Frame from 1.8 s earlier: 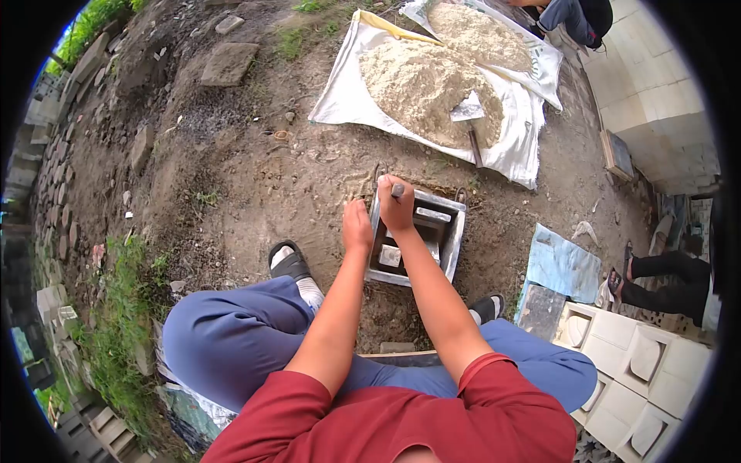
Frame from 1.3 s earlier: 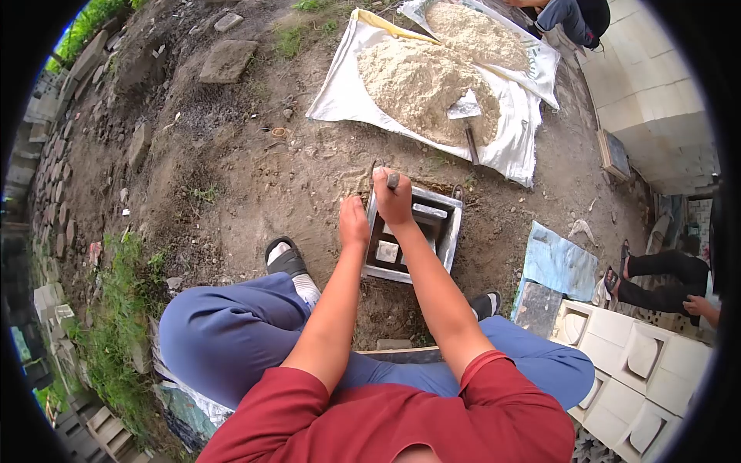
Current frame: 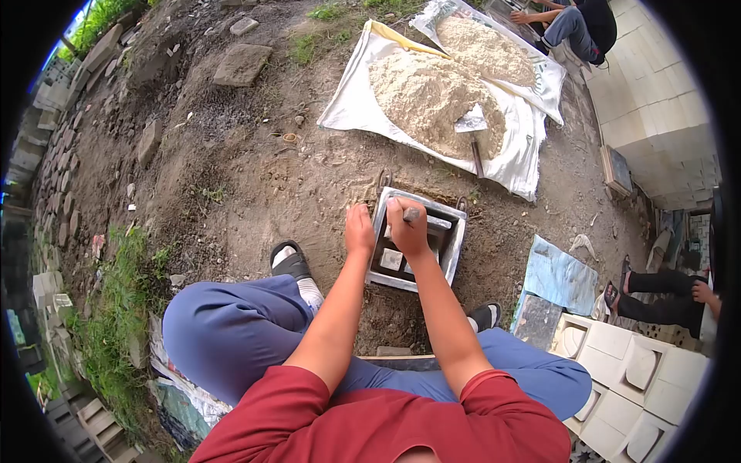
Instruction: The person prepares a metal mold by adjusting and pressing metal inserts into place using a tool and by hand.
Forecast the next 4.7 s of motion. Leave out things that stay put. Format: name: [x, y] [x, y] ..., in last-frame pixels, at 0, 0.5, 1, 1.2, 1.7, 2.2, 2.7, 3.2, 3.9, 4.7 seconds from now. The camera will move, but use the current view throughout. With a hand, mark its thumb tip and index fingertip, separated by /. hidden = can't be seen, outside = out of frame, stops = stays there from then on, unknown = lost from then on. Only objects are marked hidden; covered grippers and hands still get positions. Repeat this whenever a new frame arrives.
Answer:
metal tamping tool with rod handle: [409, 216] [415, 211] [411, 200] [420, 191] [425, 197] [421, 202] [413, 219] [409, 224] [397, 210] [416, 205]
right hand: [392, 199]/[396, 221] [398, 194]/[401, 214] [394, 185]/[398, 202] [400, 177]/[403, 197] [408, 179]/[408, 200] [403, 184]/[406, 204] [398, 201]/[399, 220] [394, 206]/[395, 224] [383, 196]/[387, 210] [396, 189]/[400, 207]

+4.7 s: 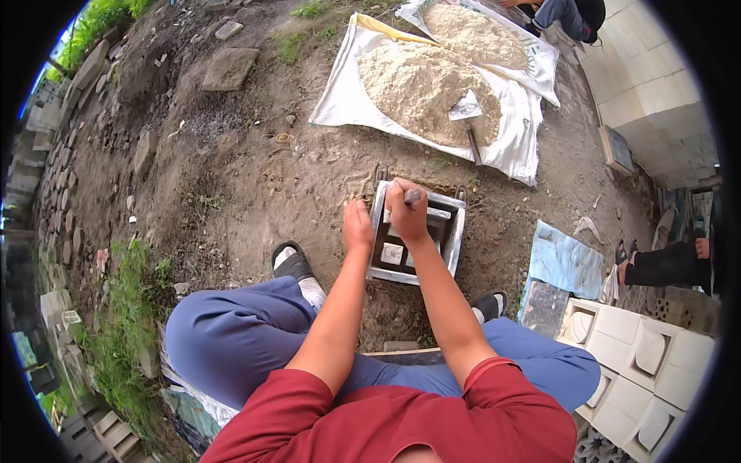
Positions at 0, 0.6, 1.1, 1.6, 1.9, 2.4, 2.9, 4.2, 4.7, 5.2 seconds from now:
metal tamping tool with rod handle: [411, 198] [407, 192] [411, 209] [404, 209] [398, 200] [402, 185] [410, 175] [403, 196] [406, 199] [410, 191]
right hand: [390, 184]/[395, 202] [390, 179]/[392, 199] [393, 196]/[396, 214] [387, 195]/[390, 215] [382, 188]/[387, 204] [385, 173]/[387, 191] [390, 166]/[393, 184] [384, 188]/[391, 203] [388, 188]/[392, 202] [389, 179]/[391, 194]

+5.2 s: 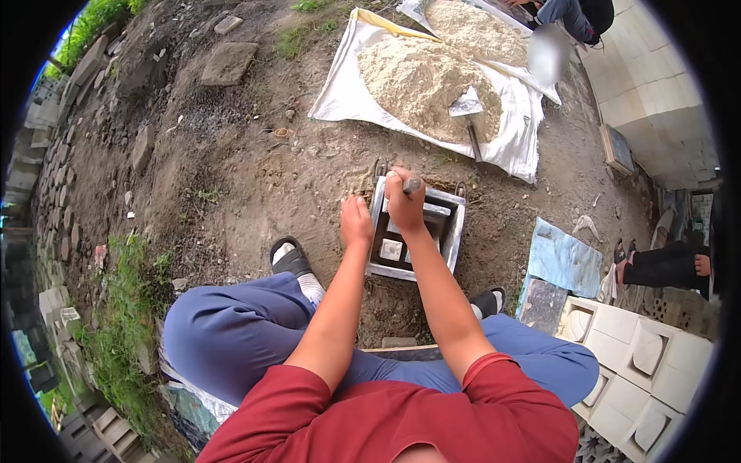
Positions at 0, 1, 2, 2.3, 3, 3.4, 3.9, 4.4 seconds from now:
metal tamping tool with rod handle: [410, 188] [402, 217] [396, 213] [394, 201] [391, 198] [410, 198] [435, 174] [422, 165]
right hand: [389, 174]/[391, 190] [387, 200]/[389, 218] [418, 189]/[408, 209] [414, 168]/[409, 192] [404, 175]/[397, 197] [427, 172]/[423, 194] [448, 141]/[447, 174] [422, 133]/[424, 165]

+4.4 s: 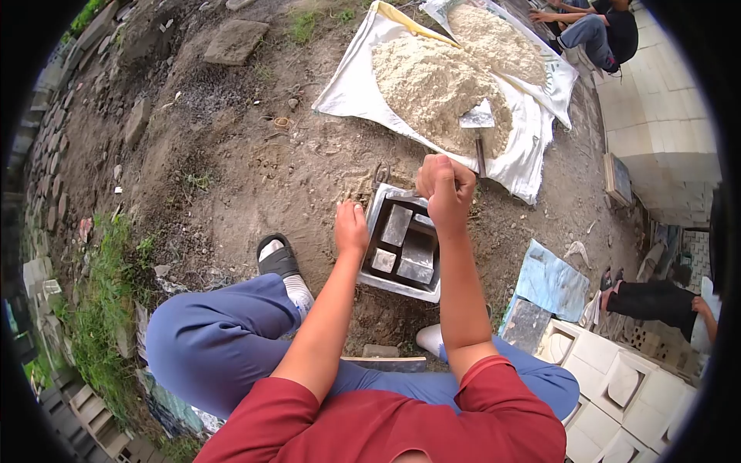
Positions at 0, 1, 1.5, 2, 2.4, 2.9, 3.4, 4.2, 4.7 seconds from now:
metal tamping tool with rod handle: [435, 189] [420, 192] [426, 191] [419, 196] [422, 190] [487, 247] [496, 271] [496, 286] [499, 288]
left hand: [357, 206]/[357, 205] [357, 205]/[357, 204] [357, 206]/[357, 204] [358, 206]/[358, 206] [354, 207]/[355, 206] [359, 205]/[355, 205] [369, 213]/[364, 215] [371, 222]/[366, 226] [372, 223]/[368, 227]
right hand: [441, 154]/[437, 188] [414, 166]/[412, 188] [414, 164]/[412, 186] [401, 174]/[400, 190] [402, 169]/[400, 191] [492, 215]/[480, 247] [512, 239]/[498, 271] [511, 252]/[495, 281] [515, 255]/[497, 282]

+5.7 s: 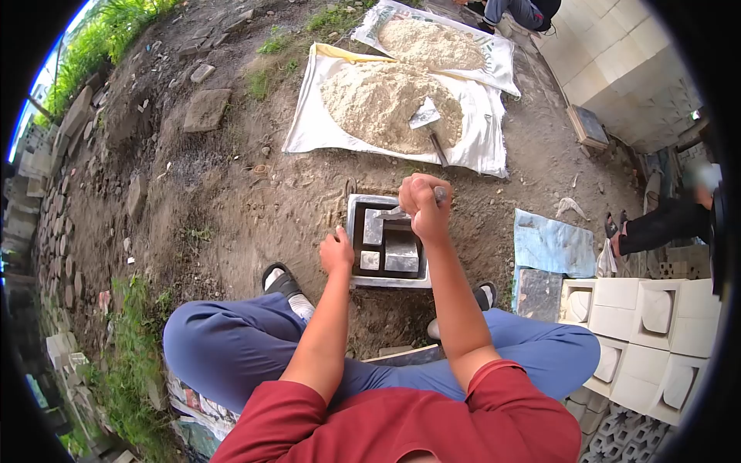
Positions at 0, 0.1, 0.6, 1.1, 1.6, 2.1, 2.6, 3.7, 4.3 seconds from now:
metal tamping tool with rod handle: [417, 205] [411, 198] [394, 176] [383, 179] [380, 201] [377, 189] [384, 185] [373, 185] [377, 181]
right hand: [414, 179]/[417, 204] [410, 169]/[413, 195] [383, 151]/[392, 174] [363, 167]/[367, 183] [363, 190]/[367, 201] [360, 182]/[364, 192] [365, 176]/[367, 188] [356, 178]/[365, 189] [359, 175]/[366, 186]

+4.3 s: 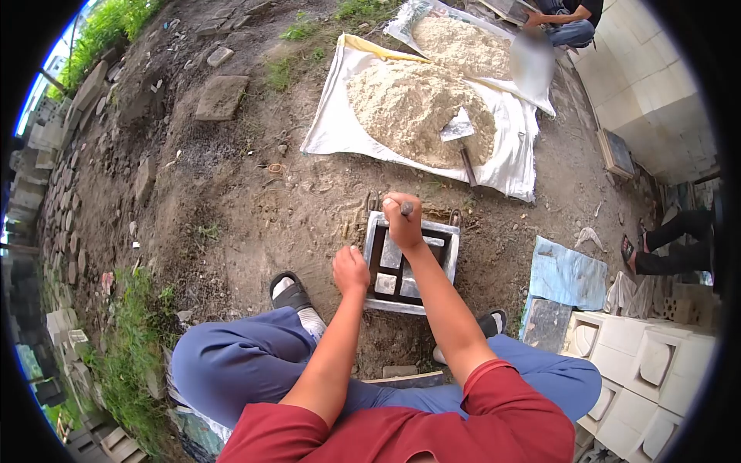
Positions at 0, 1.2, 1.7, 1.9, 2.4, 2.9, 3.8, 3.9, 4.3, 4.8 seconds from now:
metal tamping tool with rod handle: [405, 210] [406, 209] [407, 208] [401, 209] [402, 207] [403, 213] [415, 217] [415, 219] [423, 215] [409, 237]
right hand: [386, 200]/[392, 213] [389, 199]/[395, 213] [387, 198]/[393, 213] [385, 199]/[390, 212] [385, 199]/[392, 213] [385, 203]/[392, 216] [395, 205]/[398, 218] [394, 209]/[398, 223] [405, 201]/[409, 219] [391, 222]/[398, 235]

